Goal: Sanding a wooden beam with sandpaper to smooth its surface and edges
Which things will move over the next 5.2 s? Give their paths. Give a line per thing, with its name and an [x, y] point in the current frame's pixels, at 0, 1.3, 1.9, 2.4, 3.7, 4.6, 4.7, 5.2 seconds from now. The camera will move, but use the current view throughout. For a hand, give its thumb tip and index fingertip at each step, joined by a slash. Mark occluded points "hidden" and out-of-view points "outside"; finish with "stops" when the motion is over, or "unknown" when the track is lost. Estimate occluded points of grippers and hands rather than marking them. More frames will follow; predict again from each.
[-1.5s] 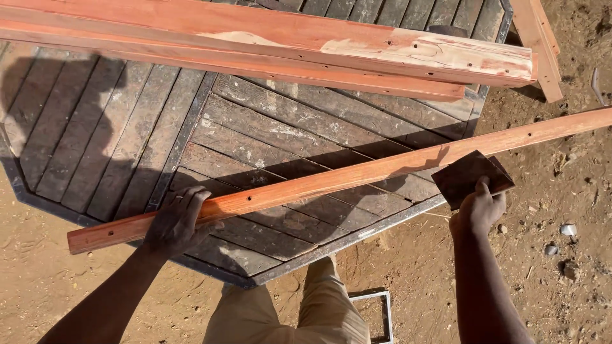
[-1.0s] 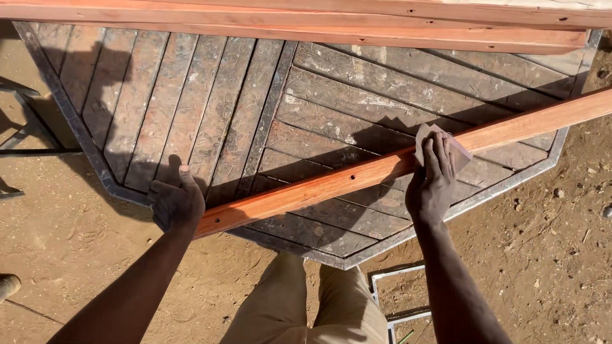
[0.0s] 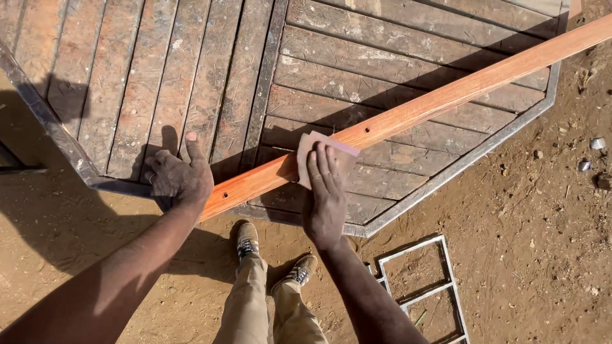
long orange wooden beam with drilled holes: [411, 114] [414, 118] [388, 118] [371, 119] [378, 130] [389, 120] [386, 125] [389, 121]
folded sheet of brown and pink sandpaper: [325, 161] [238, 205] [275, 201] [253, 167] [192, 224] [266, 185] [271, 182] [251, 182]
left hand: [197, 136]/[168, 152] [171, 140]/[167, 151] [178, 146]/[197, 151] [251, 187]/[264, 150] [200, 235]/[184, 225] [272, 205]/[271, 174] [272, 198]/[271, 167] [246, 197]/[251, 168]
right hand: [322, 178]/[320, 150] [242, 225]/[230, 195] [285, 189]/[279, 192] [277, 112]/[293, 135] [312, 87]/[338, 112] [316, 81]/[343, 105] [316, 80]/[343, 106] [316, 79]/[336, 100]

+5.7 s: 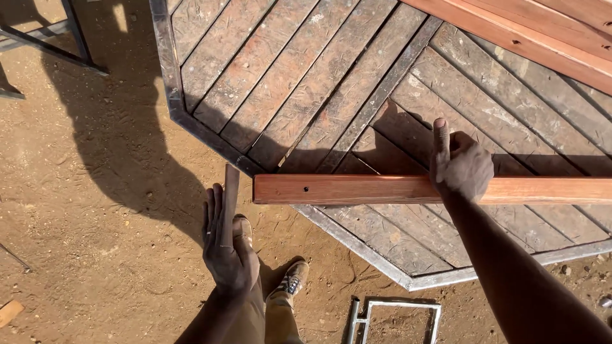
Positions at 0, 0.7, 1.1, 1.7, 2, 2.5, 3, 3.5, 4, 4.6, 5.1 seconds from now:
long orange wooden beam with drilled holes: [492, 189] [487, 181] [497, 178] [497, 181] [497, 182] [499, 182] [498, 181] [472, 179] [457, 177] [464, 169] [474, 164]
folded sheet of brown and pink sandpaper: [229, 203] [308, 178] [283, 227] [284, 185] [279, 188] [412, 207] [313, 145] [250, 145] [251, 155] [271, 155] [325, 156]
left hand: [242, 217]/[235, 198] [300, 186]/[320, 168] [271, 244]/[274, 228] [269, 174]/[280, 153] [285, 214]/[279, 152] [386, 208]/[403, 177] [315, 159]/[305, 151] [261, 161]/[264, 149] [259, 171]/[264, 152] [280, 173]/[269, 164] [320, 170]/[320, 141]
right hand: [440, 114]/[443, 143] [454, 108]/[439, 143] [451, 108]/[445, 146] [443, 114]/[446, 138] [443, 113]/[445, 137] [444, 113]/[445, 136] [443, 113]/[443, 137] [445, 112]/[447, 154] [445, 113]/[446, 147] [449, 111]/[447, 143] [503, 114]/[512, 120]

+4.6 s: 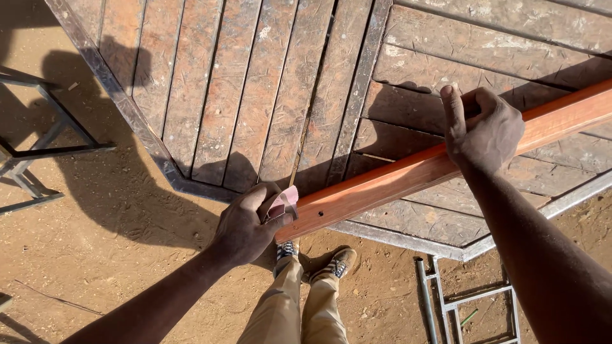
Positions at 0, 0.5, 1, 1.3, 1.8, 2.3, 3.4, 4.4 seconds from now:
long orange wooden beam with drilled holes: [483, 150] [491, 146] [491, 149] [505, 142] [538, 131] [548, 124] outside outside
folded sheet of brown and pink sandpaper: [279, 204] [331, 184] [378, 167] [349, 178] [374, 169] [395, 159] [454, 164] [329, 250]
left hand: [294, 218]/[281, 213] [332, 201]/[321, 170] [380, 184]/[353, 148] [373, 196]/[337, 165] [387, 182]/[355, 155] [406, 175]/[387, 165] [441, 185]/[436, 149] [322, 262]/[320, 241]
right hand: [446, 85]/[455, 116] [507, 83]/[521, 78] [575, 92]/[605, 113] [569, 83]/[549, 132] [599, 79]/[571, 134] [605, 83]/[568, 132] [548, 95]/[560, 136] [510, 159]/[488, 193]

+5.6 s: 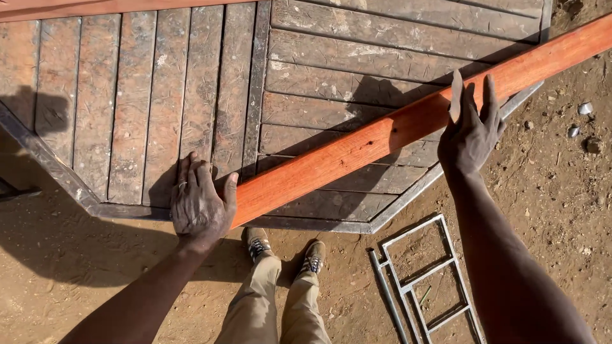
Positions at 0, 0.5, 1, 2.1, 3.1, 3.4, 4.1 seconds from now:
long orange wooden beam with drilled holes: [421, 118] [436, 114] [431, 119] [434, 122] [440, 108] [424, 128] [426, 121]
folded sheet of brown and pink sandpaper: [457, 97] [395, 131] [402, 147] [307, 191] [411, 106] [373, 134] [266, 208]
left hand: [237, 176]/[208, 165] [237, 176]/[218, 175] [235, 176]/[217, 177] [231, 181]/[216, 178] [230, 177]/[214, 177] [224, 180]/[212, 178] [220, 179]/[201, 164]
right hand: [456, 105]/[460, 94] [383, 150]/[386, 124] [410, 136]/[427, 131] [324, 208]/[315, 179] [389, 153]/[384, 127] [379, 160]/[364, 136] [284, 222]/[277, 199]

